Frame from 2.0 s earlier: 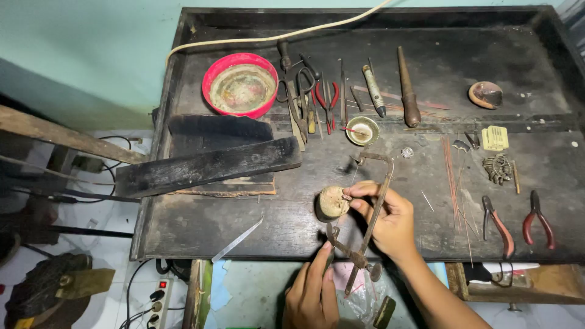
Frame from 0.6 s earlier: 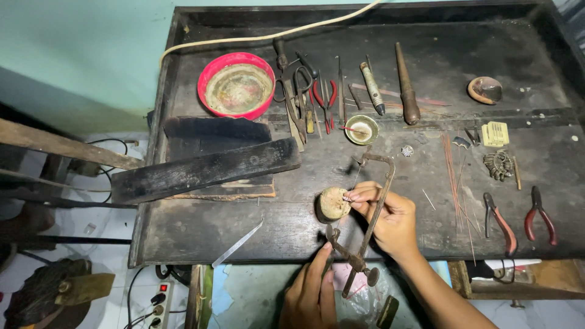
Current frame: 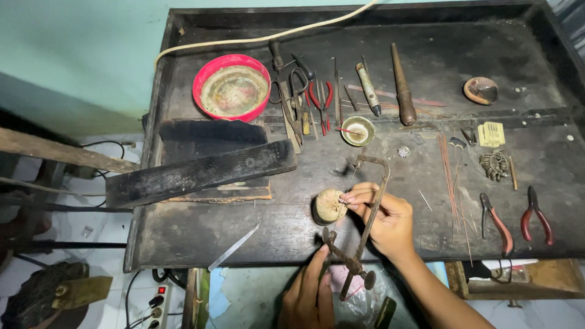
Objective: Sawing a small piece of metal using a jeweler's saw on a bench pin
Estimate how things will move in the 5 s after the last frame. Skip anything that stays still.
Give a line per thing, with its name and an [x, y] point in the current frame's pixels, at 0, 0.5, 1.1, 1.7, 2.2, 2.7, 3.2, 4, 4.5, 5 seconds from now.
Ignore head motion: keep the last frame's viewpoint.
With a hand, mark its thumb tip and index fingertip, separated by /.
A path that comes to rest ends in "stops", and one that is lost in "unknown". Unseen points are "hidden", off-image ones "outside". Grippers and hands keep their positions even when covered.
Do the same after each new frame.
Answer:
jeweler's saw: [368, 228] [374, 223] [374, 221] [372, 216] [369, 225] [374, 218] [368, 255] [371, 252] [372, 256] [371, 257]
left hand: [324, 275]/[325, 248] [328, 270]/[330, 244] [329, 269]/[330, 242] [325, 263]/[331, 237] [323, 271]/[327, 248] [324, 265]/[330, 240] [316, 296]/[319, 275] [322, 290]/[324, 269] [317, 297]/[325, 280] [314, 300]/[321, 277]

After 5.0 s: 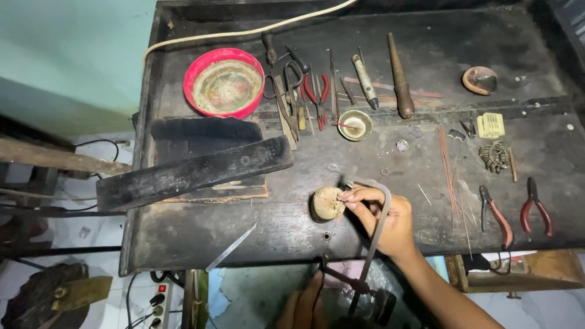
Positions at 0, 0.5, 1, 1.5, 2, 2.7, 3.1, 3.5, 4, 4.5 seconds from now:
jeweler's saw: [371, 255] [371, 255] [371, 253] [372, 250] [372, 246] [331, 230] [304, 225] [295, 228] stops
left hand: [315, 299]/[321, 276] [315, 296]/[320, 275] [319, 294]/[324, 270] [317, 293]/[328, 279] [319, 286]/[323, 266] [317, 286]/[317, 260] [315, 281]/[318, 258] [311, 289]/[318, 268] [311, 285]/[321, 265] [310, 290]/[318, 266]

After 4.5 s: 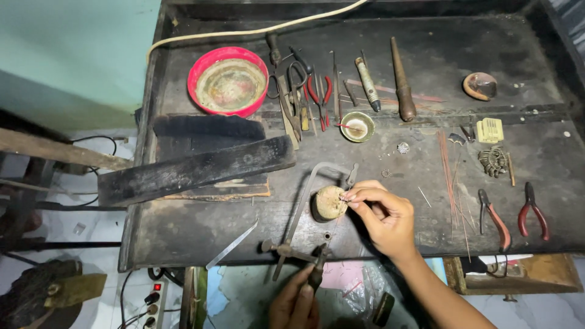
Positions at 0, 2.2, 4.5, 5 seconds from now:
jeweler's saw: [292, 226] [275, 233] [273, 233] [391, 241]
small metal piece: [343, 197] [401, 257] [386, 241] [349, 196]
left hand: [309, 289]/[317, 266] [297, 288]/[298, 265] [295, 289]/[295, 266] [322, 288]/[323, 265]
right hand: [351, 201]/[352, 203] [396, 262]/[438, 253] [395, 245]/[393, 240] [357, 197]/[358, 196]

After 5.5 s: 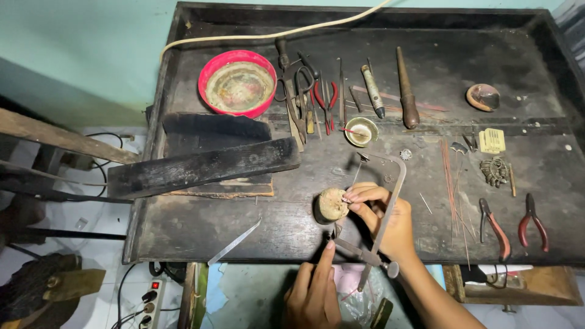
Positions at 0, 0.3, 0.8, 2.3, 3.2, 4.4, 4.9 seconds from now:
jeweler's saw: [383, 228] [383, 227] [381, 232] [374, 244] [372, 244] [379, 219] [372, 220]
left hand: [329, 268]/[331, 243] [328, 267]/[332, 243] [325, 269]/[329, 245] [320, 283]/[324, 259] [322, 285]/[325, 259] [333, 268]/[336, 241] [329, 271]/[332, 244]

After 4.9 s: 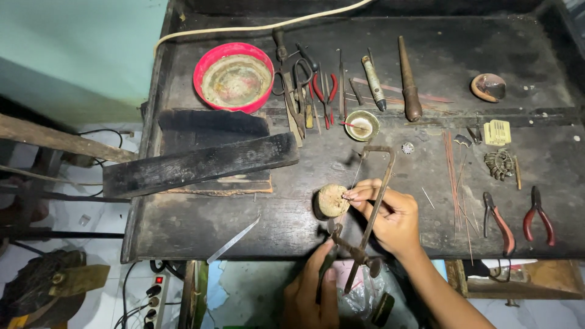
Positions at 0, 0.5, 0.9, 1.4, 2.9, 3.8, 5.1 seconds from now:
jeweler's saw: [372, 218] [375, 210] [373, 211] [364, 236] [376, 247] [376, 246] [374, 253]
left hand: [328, 269]/[332, 242] [328, 263]/[331, 235] [329, 263]/[332, 235] [322, 277]/[325, 254] [323, 286]/[325, 267] [324, 288]/[328, 271] [322, 295]/[328, 277]

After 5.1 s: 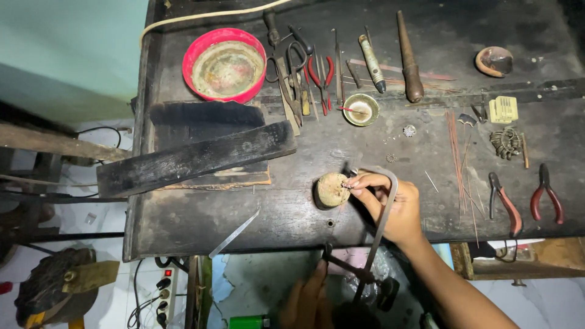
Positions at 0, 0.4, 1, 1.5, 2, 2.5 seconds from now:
jeweler's saw: [378, 241] [377, 242] [365, 228] [311, 218] [305, 206] [296, 222]
left hand: [326, 286]/[331, 267] [320, 287]/[327, 262] [318, 277]/[320, 250] [309, 279]/[316, 258] [316, 268]/[325, 246] [309, 282]/[318, 258]

